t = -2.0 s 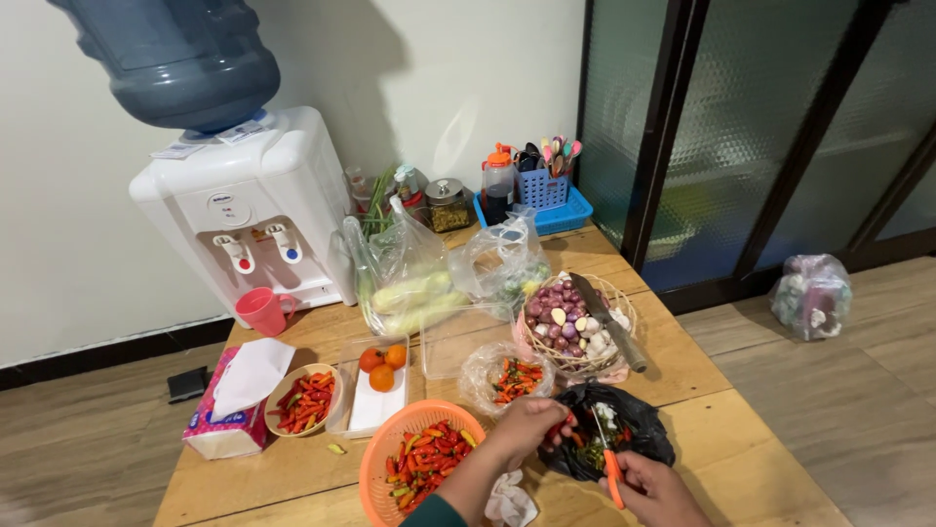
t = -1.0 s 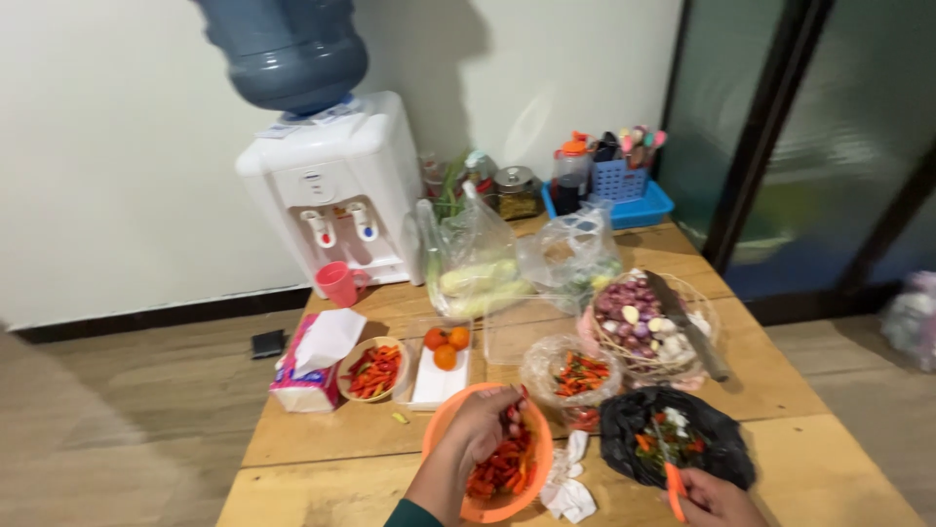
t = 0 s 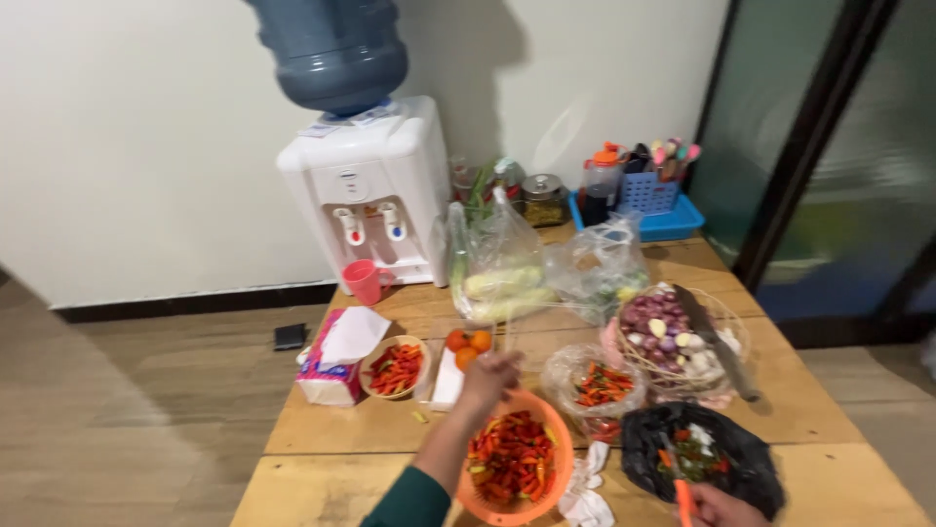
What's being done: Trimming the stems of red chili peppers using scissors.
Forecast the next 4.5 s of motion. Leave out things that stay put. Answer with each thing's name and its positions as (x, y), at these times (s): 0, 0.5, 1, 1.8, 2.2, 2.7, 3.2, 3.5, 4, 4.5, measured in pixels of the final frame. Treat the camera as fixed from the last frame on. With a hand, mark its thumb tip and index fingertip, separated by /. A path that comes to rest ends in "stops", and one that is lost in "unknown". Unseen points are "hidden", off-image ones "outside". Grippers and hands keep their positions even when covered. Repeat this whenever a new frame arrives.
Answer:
orange-handled scissors: (682, 489) (682, 506) (691, 506) (709, 472) (702, 474) (701, 463) (694, 464) (691, 471) (697, 481) (709, 495)
red chili pepper: hidden hidden hidden hidden hidden hidden hidden hidden (666, 433) (682, 455)
left hand: (514, 367)/(521, 359) (661, 460)/(658, 458) (674, 472)/(669, 467) (565, 386)/(564, 377) (587, 363)/(593, 363) (579, 362)/(578, 360) (586, 379)/(584, 375) (584, 373)/(578, 370) (655, 433)/(664, 437) (683, 446)/(689, 452)
right hand: (696, 496)/(673, 490) outside/(681, 523) (681, 523)/(683, 526) (700, 479)/(702, 494) (694, 485)/(700, 501) (696, 479)/(694, 480) (685, 481)/(685, 479) (685, 488)/(684, 489) (696, 507)/(686, 494) (702, 508)/(702, 519)

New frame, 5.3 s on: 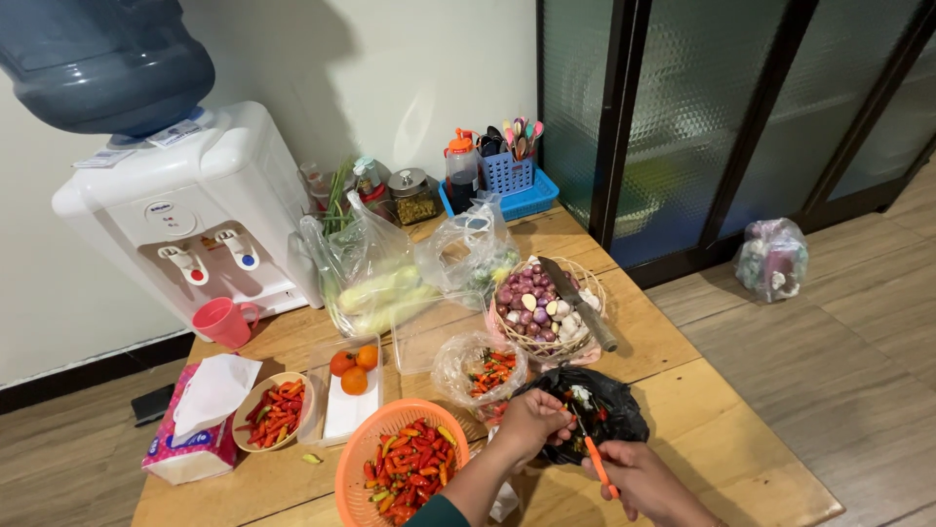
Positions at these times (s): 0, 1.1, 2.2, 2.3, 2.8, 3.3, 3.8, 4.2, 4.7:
orange-handled scissors: (592, 451) (606, 450) (589, 441) (590, 443) (564, 432) (517, 445) (576, 414) (601, 422) (605, 419)
small orange-red chili pepper: hidden hidden hidden hidden (470, 367) (489, 395) (545, 366) (574, 373) (582, 373)
left hand: (567, 412)/(560, 407) (453, 425)/(445, 415) (508, 392)/(510, 372) (504, 385)/(505, 377) (479, 365)/(477, 367) (481, 397)/(477, 395) (545, 366)/(545, 365) (573, 375)/(572, 377) (584, 377)/(584, 381)
right hand: (587, 461)/(596, 476) (604, 431)/(599, 467) (590, 431)/(584, 456) (589, 434)/(585, 458) (558, 443)/(560, 445) (513, 469)/(510, 455) (575, 443)/(573, 429) (592, 445)/(598, 428) (598, 443)/(605, 426)

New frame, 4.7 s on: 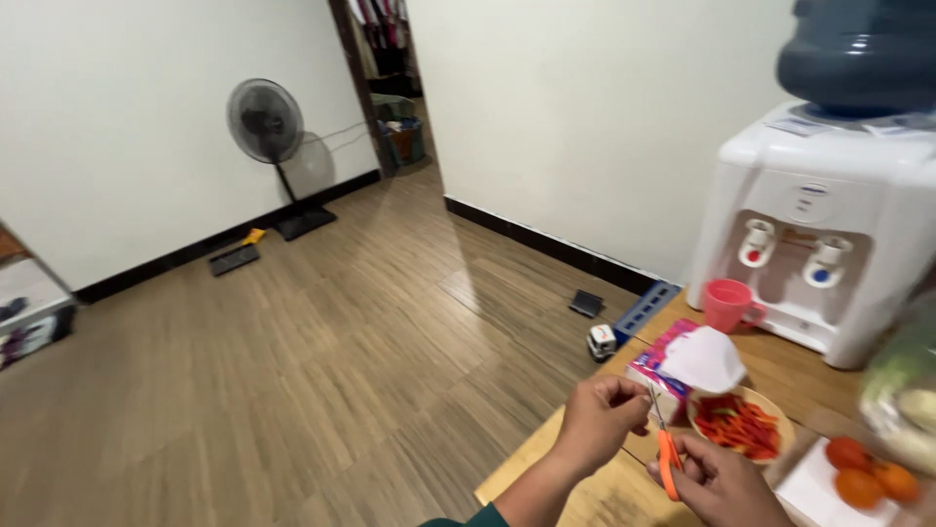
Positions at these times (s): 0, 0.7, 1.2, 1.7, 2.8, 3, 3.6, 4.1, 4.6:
orange-handled scissors: (665, 446) (627, 451) (684, 453) (671, 452) (650, 464) (648, 468) (657, 472) stops
small orange-red chili pepper: (645, 395) (609, 408) hidden hidden hidden hidden hidden hidden hidden
handful of orange-red chilies: hidden hidden hidden hidden hidden (557, 361) (622, 384) (635, 417) (630, 428)
left hand: (647, 400)/(647, 404) (614, 407)/(609, 409) (573, 392)/(571, 394) (551, 372)/(549, 368) (550, 382)/(551, 372) (568, 367)/(573, 366) (619, 380)/(623, 380) (632, 417)/(632, 414) (628, 427)/(635, 430)
right hand: (656, 471)/(664, 454) (622, 474)/(622, 469) (685, 448)/(672, 461) (670, 461)/(665, 462) (646, 481)/(646, 480) (644, 483)/(644, 479) (649, 492)/(647, 489) (652, 470)/(641, 464) (650, 472)/(640, 472)

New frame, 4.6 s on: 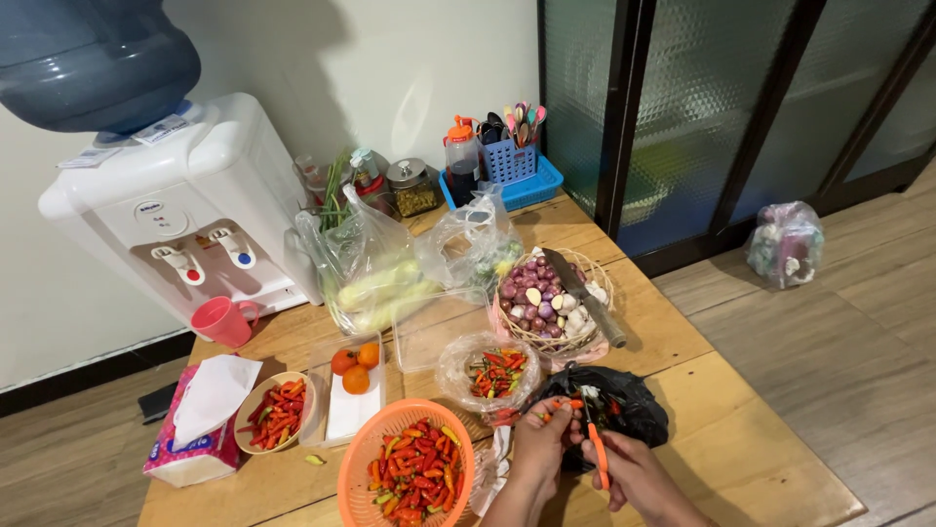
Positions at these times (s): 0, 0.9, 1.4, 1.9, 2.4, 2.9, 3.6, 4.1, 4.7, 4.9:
orange-handled scissors: (595, 439) (578, 453) (564, 471) (570, 449) (580, 441) (581, 452) (595, 447) (602, 452) (605, 441) (603, 438)
handful of orange-red chilies: (569, 405) (415, 455) (484, 435) (511, 426) (535, 419) (556, 412) (573, 413) (577, 415) hidden hidden
left hand: (567, 405)/(573, 406) (431, 446)/(436, 452) (473, 405)/(480, 406) (543, 401)/(551, 395) (565, 398)/(572, 402) (557, 417)/(557, 410) (564, 423)/(574, 416) (573, 419)/(577, 418) (444, 422)/(430, 415) (472, 379)/(471, 376)
right hand: (590, 446)/(581, 447) (570, 465)/(575, 472) (564, 493)/(561, 477) (562, 477)/(559, 452) (570, 453)/(573, 463) (577, 471)/(579, 470) (590, 464)/(598, 476) (595, 462)/(599, 476) (597, 448)/(600, 462) (598, 444)/(598, 461)

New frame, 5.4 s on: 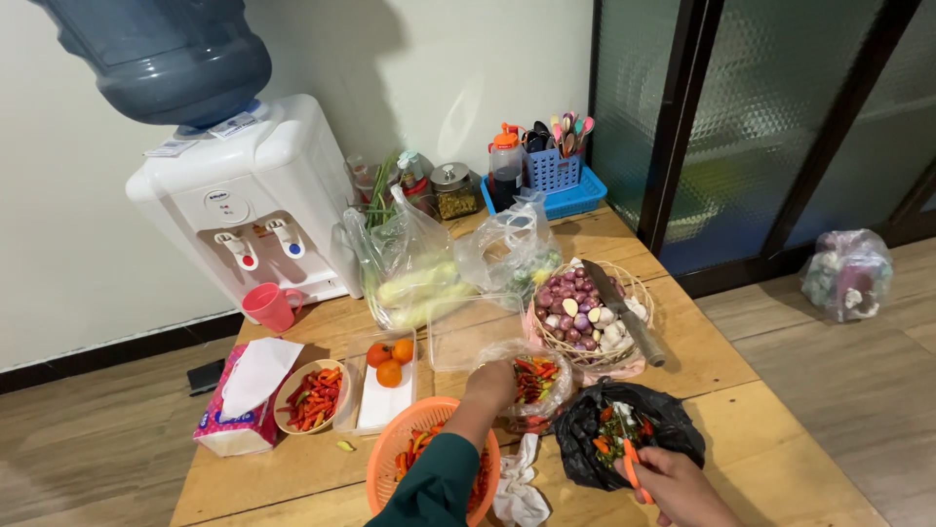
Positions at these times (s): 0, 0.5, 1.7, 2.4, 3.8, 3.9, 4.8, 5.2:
orange-handled scissors: (630, 457) (629, 460) (617, 452) (627, 449) (610, 449) stops
red chili pepper: hidden hidden (587, 381) (610, 412) hidden hidden hidden hidden
left hand: (507, 382)/(508, 378) (516, 396)/(510, 383) (586, 379)/(591, 378) (609, 398)/(617, 406) (453, 416)/(445, 421) (477, 398)/(469, 401) (525, 364)/(526, 360) (524, 370)/(523, 364)
right hand: (626, 464)/(623, 472) (620, 466)/(623, 476) (607, 469)/(609, 468) (617, 460)/(615, 464) (604, 457)/(607, 467) (606, 457)/(607, 465) (607, 456)/(607, 457) (608, 466)/(612, 467)

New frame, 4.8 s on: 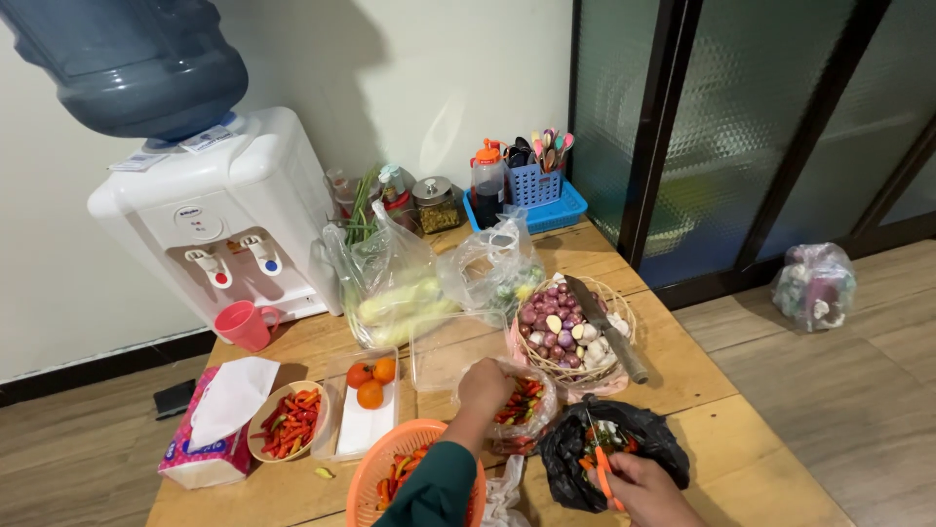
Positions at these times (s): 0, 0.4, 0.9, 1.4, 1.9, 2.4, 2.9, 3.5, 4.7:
red chili pepper: hidden hidden (569, 418) (583, 435) (585, 455) hidden hidden hidden hidden
left hand: (508, 380)/(509, 376) (508, 386)/(506, 379) (572, 422)/(573, 412) (589, 439)/(587, 435) (593, 463)/(574, 452) (454, 438)/(436, 439) (493, 391)/(495, 391) (489, 394)/(490, 385) (580, 414)/(586, 416)
right hand: (592, 474)/(592, 474) (594, 484)/(597, 484) (586, 484)/(589, 481) (599, 483)/(601, 495) (607, 480)/(611, 496) (601, 484)/(605, 492) (601, 485)/(603, 490) (598, 486)/(606, 492) (596, 478)/(593, 481)

